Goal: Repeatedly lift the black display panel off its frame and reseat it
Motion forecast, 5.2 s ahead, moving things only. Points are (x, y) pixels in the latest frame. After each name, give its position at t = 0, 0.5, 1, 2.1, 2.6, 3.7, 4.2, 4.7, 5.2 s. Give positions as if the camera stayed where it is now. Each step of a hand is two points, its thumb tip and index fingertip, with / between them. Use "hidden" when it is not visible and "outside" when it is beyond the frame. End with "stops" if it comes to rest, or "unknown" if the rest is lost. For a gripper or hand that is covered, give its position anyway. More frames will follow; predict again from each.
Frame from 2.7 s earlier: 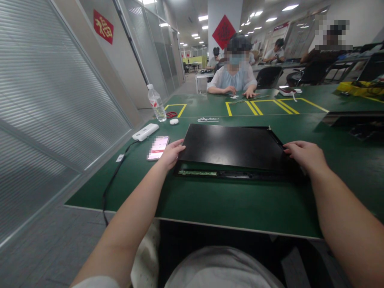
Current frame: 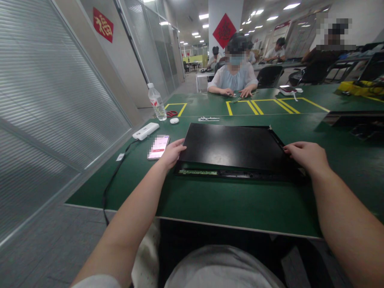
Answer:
left hand: (188, 149)/(188, 138) (188, 145)/(188, 138) (191, 150)/(188, 144) (190, 155)/(189, 149) (190, 155)/(188, 149) (192, 157)/(190, 146) (196, 168)/(199, 159) (193, 170)/(194, 163) (193, 169)/(194, 165)

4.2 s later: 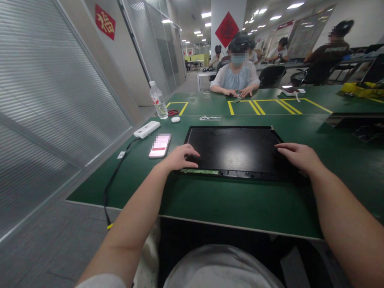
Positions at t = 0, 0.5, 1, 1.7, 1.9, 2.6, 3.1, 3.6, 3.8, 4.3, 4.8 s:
left hand: (198, 167)/(200, 158) (194, 169)/(195, 162) (194, 168)/(195, 164) (194, 168)/(194, 164) (194, 168)/(195, 164) (185, 152)/(184, 148) (182, 152)/(186, 150) (185, 147)/(187, 141) (186, 146)/(187, 139) (187, 146)/(185, 139) (186, 147)/(184, 138)
right hand: (279, 150)/(275, 149) (278, 151)/(275, 150) (278, 152)/(274, 152) (279, 151)/(274, 152) (279, 151)/(274, 152) (292, 150)/(288, 149) (287, 153)/(283, 152) stops

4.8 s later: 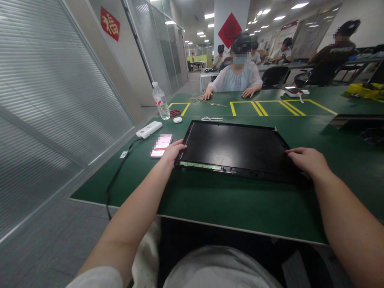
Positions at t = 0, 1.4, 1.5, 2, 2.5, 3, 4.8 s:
black display panel: (237, 146) (237, 145) (237, 145) (237, 144) (237, 146) (237, 146) (244, 129)
left hand: (187, 148)/(185, 139) (187, 145)/(185, 139) (188, 144)/(185, 139) (190, 144)/(183, 138) (188, 150)/(192, 140) (192, 147)/(189, 142) (182, 136)/(182, 128)

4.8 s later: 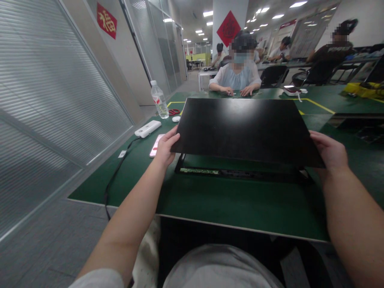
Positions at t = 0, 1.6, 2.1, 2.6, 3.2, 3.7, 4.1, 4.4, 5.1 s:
black display panel: (244, 128) (325, 131) (328, 135) (327, 138) (328, 137) (326, 138) (327, 138) (327, 137) (320, 131)
left hand: (181, 135)/(181, 127) (184, 134)/(190, 141) (199, 157)/(199, 152) (199, 159)/(199, 153) (198, 159)/(198, 153) (198, 159)/(198, 153) (198, 159)/(199, 153) (198, 159)/(199, 153) (195, 151)/(196, 146)

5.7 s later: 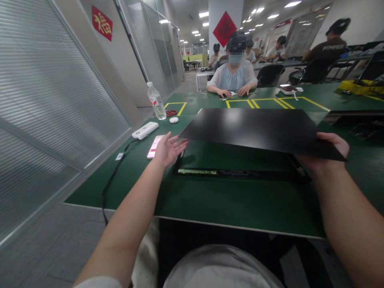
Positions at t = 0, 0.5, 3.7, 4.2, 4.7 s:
black display panel: (253, 130) (236, 134) (233, 142) (233, 142) (233, 146)
left hand: (173, 131)/(181, 136) (168, 135)/(172, 126) (181, 144)/(183, 135) (182, 146)/(185, 137) (185, 148)/(185, 143)

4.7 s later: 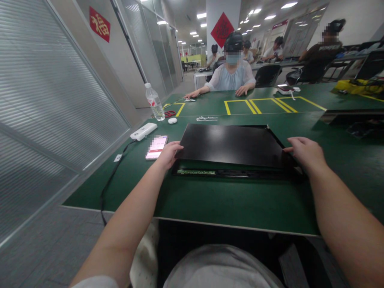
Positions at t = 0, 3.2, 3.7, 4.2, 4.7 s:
left hand: (184, 149)/(183, 143) (185, 147)/(185, 144) (185, 151)/(187, 148) stops

